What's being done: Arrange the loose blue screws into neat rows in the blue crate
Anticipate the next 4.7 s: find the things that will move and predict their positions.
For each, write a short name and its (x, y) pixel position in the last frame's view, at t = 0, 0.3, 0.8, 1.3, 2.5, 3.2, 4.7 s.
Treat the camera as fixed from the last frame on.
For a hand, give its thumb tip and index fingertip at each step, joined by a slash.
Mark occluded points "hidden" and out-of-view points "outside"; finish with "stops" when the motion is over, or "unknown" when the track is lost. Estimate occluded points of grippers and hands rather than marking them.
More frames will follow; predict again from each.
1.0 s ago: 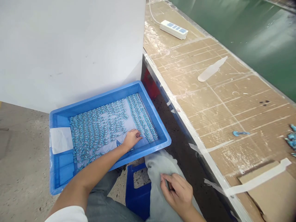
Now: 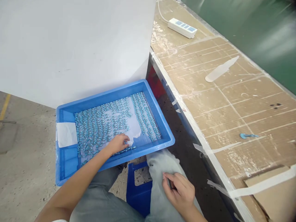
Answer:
small blue screw: (128, 145) (133, 146) (141, 140) (144, 136) hidden hidden hidden
small blue screw: hidden hidden hidden hidden hidden (137, 142) (147, 136)
left hand: (128, 145)/(129, 142) (128, 148)/(132, 151) (140, 143)/(139, 146) (142, 139)/(142, 142) (127, 133)/(127, 130) (135, 145)/(135, 143) (145, 140)/(144, 141)

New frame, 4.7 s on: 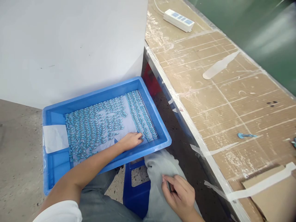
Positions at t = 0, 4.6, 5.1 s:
small blue screw: hidden (124, 116) (141, 141)
left hand: (141, 141)/(140, 141) (142, 188)/(145, 174) (139, 200)/(144, 179)
right hand: (166, 179)/(163, 179) (122, 118)/(126, 116) (144, 143)/(142, 144)

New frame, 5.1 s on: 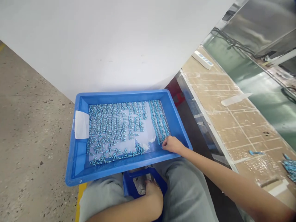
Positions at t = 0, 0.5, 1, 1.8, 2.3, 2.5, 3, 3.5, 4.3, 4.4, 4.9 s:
small blue screw: hidden hidden hidden (136, 145) (161, 148) (163, 151) (155, 146) (160, 148) (160, 147) (161, 146) (164, 146)
left hand: (156, 207)/(158, 186) (157, 210)/(159, 193) (159, 218)/(162, 201) unknown
right hand: (165, 148)/(163, 148) (163, 148)/(163, 147) (162, 147)/(162, 146) (137, 146)/(138, 145) (161, 153)/(161, 151) (163, 158)/(162, 157) (193, 164)/(190, 161) (191, 165)/(189, 162) stops

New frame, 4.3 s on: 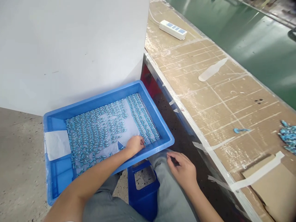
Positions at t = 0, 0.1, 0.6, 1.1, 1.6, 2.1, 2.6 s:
left hand: (144, 147)/(144, 145) (142, 146)/(145, 145) (145, 145)/(146, 146) (145, 144)/(145, 146) (146, 144)/(147, 145) (99, 153)/(102, 148) outside
right hand: (170, 158)/(167, 155) (170, 157)/(167, 155) (170, 157)/(167, 155) (170, 156)/(168, 155) (170, 157)/(168, 155) (167, 159)/(165, 157) (154, 169)/(153, 167)

